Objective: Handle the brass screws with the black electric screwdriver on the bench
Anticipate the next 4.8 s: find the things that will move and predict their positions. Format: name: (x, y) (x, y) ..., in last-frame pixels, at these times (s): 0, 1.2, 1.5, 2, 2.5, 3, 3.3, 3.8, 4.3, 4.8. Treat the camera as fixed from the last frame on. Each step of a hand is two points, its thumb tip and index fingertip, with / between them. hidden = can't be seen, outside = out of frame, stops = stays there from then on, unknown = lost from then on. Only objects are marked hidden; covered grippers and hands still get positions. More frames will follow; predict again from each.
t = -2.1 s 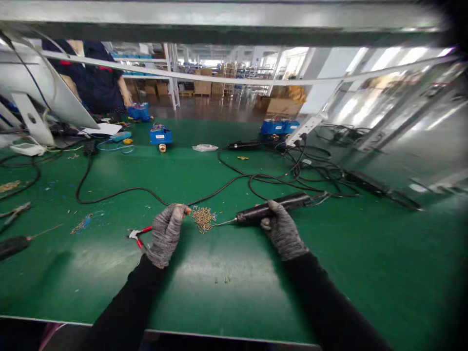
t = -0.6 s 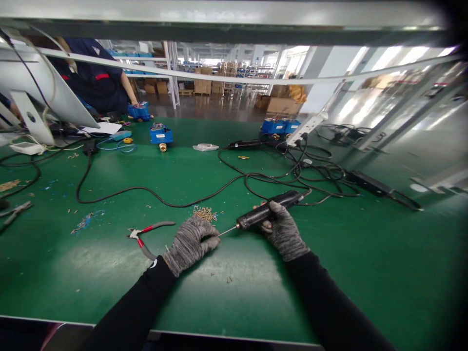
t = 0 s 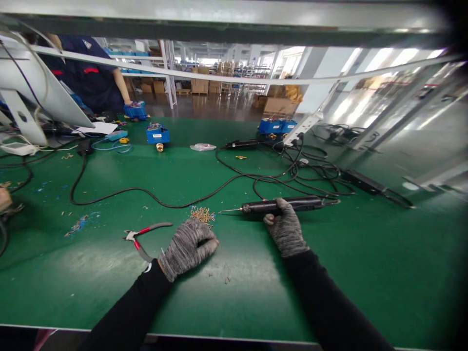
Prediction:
black electric screwdriver: (279, 206) (269, 210) (271, 209) (269, 209) (269, 208) (272, 208) (267, 210) (269, 209) (265, 209) (262, 208)
left hand: (216, 242)/(215, 244) (213, 241)/(214, 242) (214, 244)/(213, 230) (216, 249)/(216, 242) (201, 224)/(201, 221) (202, 227)/(200, 216) (213, 237)/(210, 228) (220, 256)/(221, 254) (192, 212)/(189, 209) (185, 207)/(187, 206)
right hand: (277, 200)/(279, 203) (269, 202)/(267, 203) (271, 202)/(269, 202) (270, 203)/(269, 204) (265, 202)/(266, 203) (271, 201)/(269, 203) (268, 203)/(266, 203) (270, 202)/(268, 203) (261, 204)/(262, 205) (258, 205)/(258, 204)

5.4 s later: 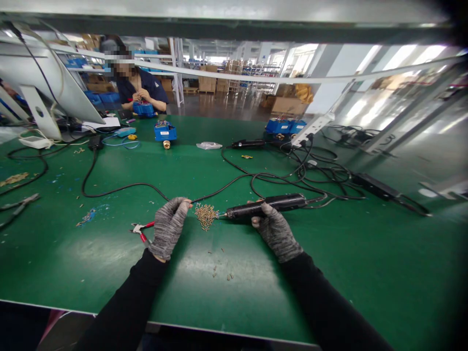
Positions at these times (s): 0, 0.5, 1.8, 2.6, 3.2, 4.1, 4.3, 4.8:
black electric screwdriver: (265, 208) (271, 207) (282, 206) (278, 202) (275, 200) stops
small bunch of brass screws: (222, 265) (222, 265) (227, 272) (278, 242) (257, 236) stops
left hand: (190, 202)/(193, 203) (192, 204)/(192, 202) (225, 280)/(229, 247) (286, 246)/(281, 228) (191, 199)/(188, 200) (171, 183)/(180, 190) (178, 185)/(183, 191) (214, 219)/(211, 202)
right hand: (259, 209)/(261, 204) (270, 202)/(269, 202) (287, 201)/(283, 201) unknown

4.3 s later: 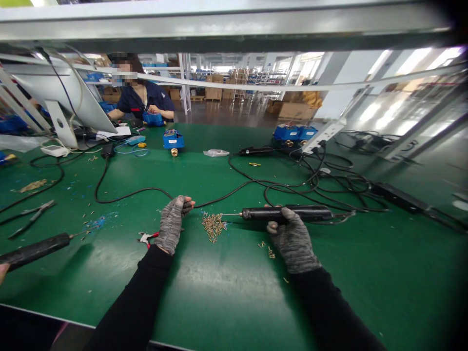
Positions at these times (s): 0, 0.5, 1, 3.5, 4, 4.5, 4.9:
black electric screwdriver: (285, 214) (285, 215) (304, 212) (291, 212) stops
left hand: (185, 195)/(190, 200) (222, 231)/(219, 212) (230, 231)/(230, 228) (184, 197)/(191, 198) (178, 195)/(190, 199) stops
right hand: (281, 210)/(283, 210) (284, 211)/(282, 208) (305, 207)/(302, 208) (286, 209)/(288, 207) (284, 212)/(284, 208) (286, 210)/(286, 207) (282, 210)/(283, 208)

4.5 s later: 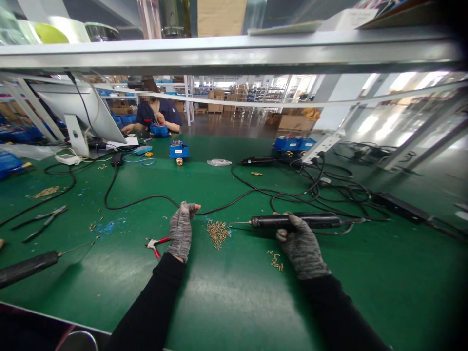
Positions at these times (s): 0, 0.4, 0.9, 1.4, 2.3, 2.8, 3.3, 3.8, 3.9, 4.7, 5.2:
black electric screwdriver: (295, 222) (293, 222) (291, 222) (292, 222) (297, 222) (294, 222) (297, 222) (294, 222) (295, 222) (320, 223) (333, 227)
left hand: (186, 202)/(196, 206) (186, 202)/(197, 207) (187, 202)/(197, 206) (187, 202)/(198, 207) (186, 203)/(197, 207) (186, 203)/(197, 207) (187, 202)/(197, 206) (186, 202)/(197, 207) (187, 202)/(197, 207) (208, 212)/(207, 209) (275, 256)/(269, 246)
right hand: (288, 218)/(288, 215) (285, 218)/(286, 216) (283, 219)/(284, 217) (285, 217)/(285, 216) (290, 216)/(291, 216) (287, 217)/(289, 217) (285, 221)/(293, 218) (286, 218)/(289, 217) (285, 219)/(289, 218) (313, 215)/(316, 219) (330, 217)/(329, 220)

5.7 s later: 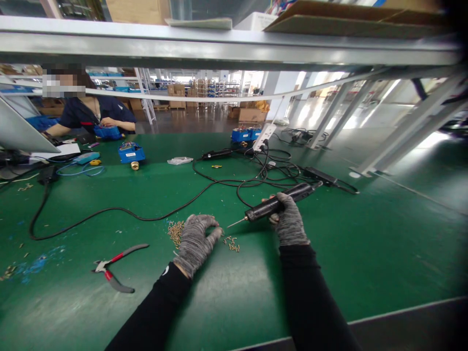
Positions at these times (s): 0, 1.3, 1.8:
black electric screwdriver: (279, 202) (237, 207) (238, 207)
left hand: (220, 231)/(219, 227) (136, 208)/(146, 211) (157, 215)/(156, 211)
right hand: (278, 195)/(278, 197) (229, 211)/(233, 205) (232, 205)/(234, 203)

